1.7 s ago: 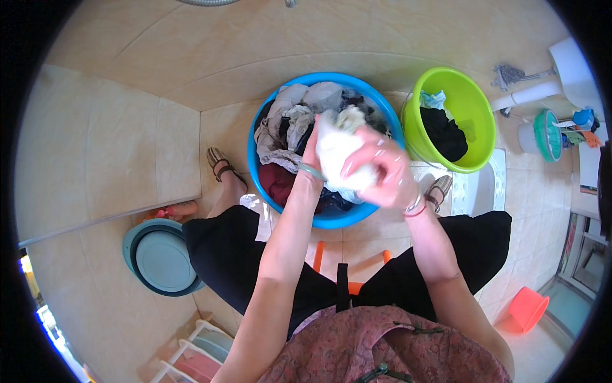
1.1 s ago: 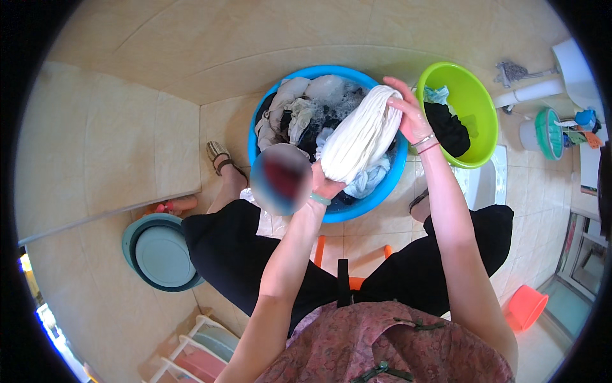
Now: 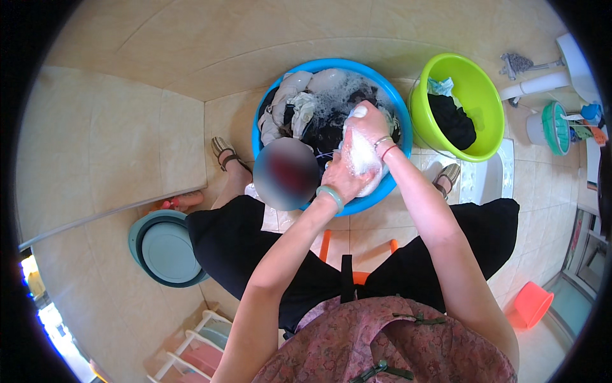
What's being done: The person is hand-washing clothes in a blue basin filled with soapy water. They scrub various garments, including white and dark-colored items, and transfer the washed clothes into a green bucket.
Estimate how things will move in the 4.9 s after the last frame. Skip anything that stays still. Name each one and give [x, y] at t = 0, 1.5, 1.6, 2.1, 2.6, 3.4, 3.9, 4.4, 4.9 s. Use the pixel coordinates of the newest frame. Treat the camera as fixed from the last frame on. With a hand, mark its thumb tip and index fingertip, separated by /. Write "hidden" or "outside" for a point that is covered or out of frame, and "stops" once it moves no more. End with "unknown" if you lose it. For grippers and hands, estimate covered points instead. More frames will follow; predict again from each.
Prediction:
cream-white garment with light blue panel: [362, 153] [355, 151] [356, 152] [360, 143] [343, 135] [354, 134] [351, 146] [349, 153] [360, 152]
left hand: [373, 172]/[343, 129] [352, 150]/[348, 125] [351, 150]/[346, 125] [313, 138]/[345, 132] [330, 127]/[299, 110] [370, 178]/[383, 170] [374, 192]/[380, 187] [366, 190]/[373, 185] [368, 194]/[375, 192]
right hand: [350, 120]/[355, 110] [382, 110]/[359, 117] [379, 113]/[363, 117] [392, 113]/[383, 111] [377, 116]/[364, 115] [342, 103]/[335, 110] [324, 117]/[327, 128] [323, 127]/[331, 130] [343, 122]/[344, 131]

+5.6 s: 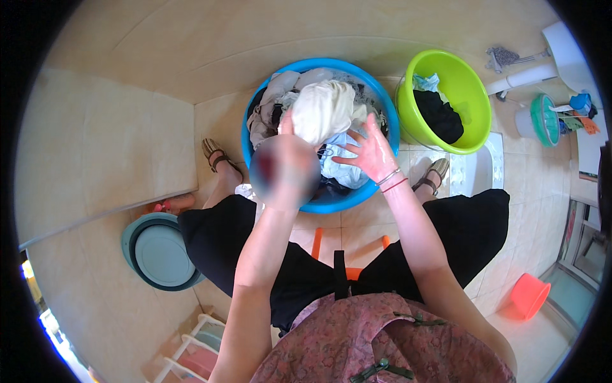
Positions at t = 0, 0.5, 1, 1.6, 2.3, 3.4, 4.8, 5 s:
cream-white garment with light blue panel: [323, 111] [340, 130] [334, 118] [430, 105] [445, 94] stops
white garment with blue print: [340, 165] [340, 165] [340, 165] [340, 165] [340, 165] [389, 90] hidden hidden
left hand: [322, 131]/[295, 110] [314, 127]/[334, 121] [322, 110]/[325, 106] [439, 87]/[431, 84] [336, 108]/[335, 104] [309, 115]/[319, 113] [310, 135]/[307, 133] [316, 128]/[312, 127]
right hand: [370, 116]/[354, 115] [359, 119]/[361, 95] [359, 126]/[358, 103] [452, 119]/[442, 101] [389, 118]/[389, 108] [425, 73]/[395, 39] [329, 126]/[337, 113] [333, 127]/[339, 120]

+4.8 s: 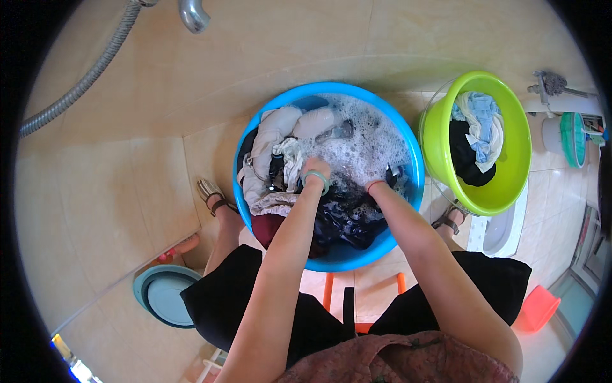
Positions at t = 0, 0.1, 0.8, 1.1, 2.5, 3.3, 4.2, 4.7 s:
white garment with blue print: hidden hidden [349, 176] [348, 181] hidden [351, 179] [352, 146] [351, 164]
left hand: [326, 163]/[322, 159] [333, 157]/[328, 154] [336, 153]/[359, 152] [332, 160]/[348, 157] [342, 145]/[337, 145] [326, 153]/[346, 152] [347, 158]/[326, 138] [337, 159]/[326, 149]
right hand: [348, 160]/[357, 141] [351, 161]/[359, 149] [306, 240]/[309, 215] [315, 203]/[327, 192] [363, 157]/[363, 153] [308, 212]/[321, 196] [364, 157]/[368, 142] [355, 169]/[354, 157]

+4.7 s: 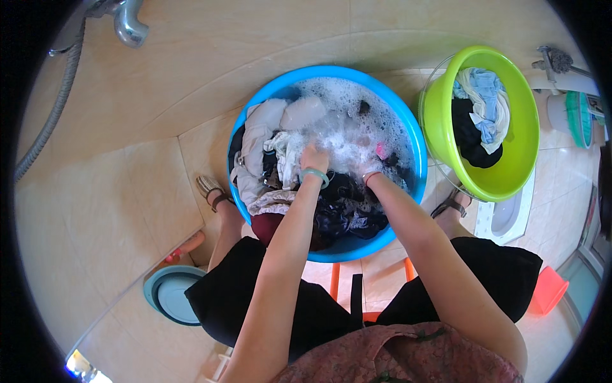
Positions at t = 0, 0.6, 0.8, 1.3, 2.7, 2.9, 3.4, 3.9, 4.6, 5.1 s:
white garment with blue print: [341, 151] [325, 175] [336, 172] [327, 163] hidden hidden [336, 195] [353, 192] [364, 190] [358, 198]
left hand: [326, 148]/[314, 138] [299, 129]/[331, 125] [306, 144]/[337, 139] [305, 146]/[321, 138] [341, 161]/[336, 149] [334, 157]/[326, 153] [292, 153]/[347, 152] [333, 194]/[353, 176] [351, 204]/[333, 161] [307, 193]/[335, 165]
right hand: [347, 155]/[344, 142] [309, 239]/[300, 223] [294, 229]/[293, 214] [308, 174]/[321, 175] [349, 160]/[352, 151] [353, 151]/[349, 139] [335, 249]/[330, 255] [360, 166]/[363, 131] [377, 165]/[375, 141] [413, 181]/[385, 158]

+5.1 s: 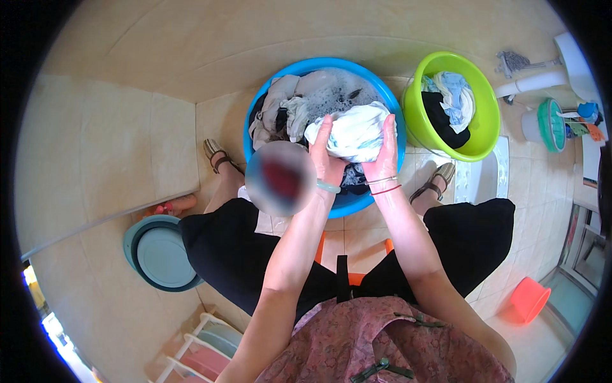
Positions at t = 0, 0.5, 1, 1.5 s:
white garment with blue print: [354, 132] [353, 141] [352, 156] [340, 160]
left hand: [320, 117]/[339, 112] [367, 157]/[365, 145] [360, 197]/[373, 190] [364, 197]/[367, 195]
right hand: [393, 116]/[375, 108] [362, 113]/[347, 112] [350, 134]/[328, 121] [316, 148]/[313, 151]

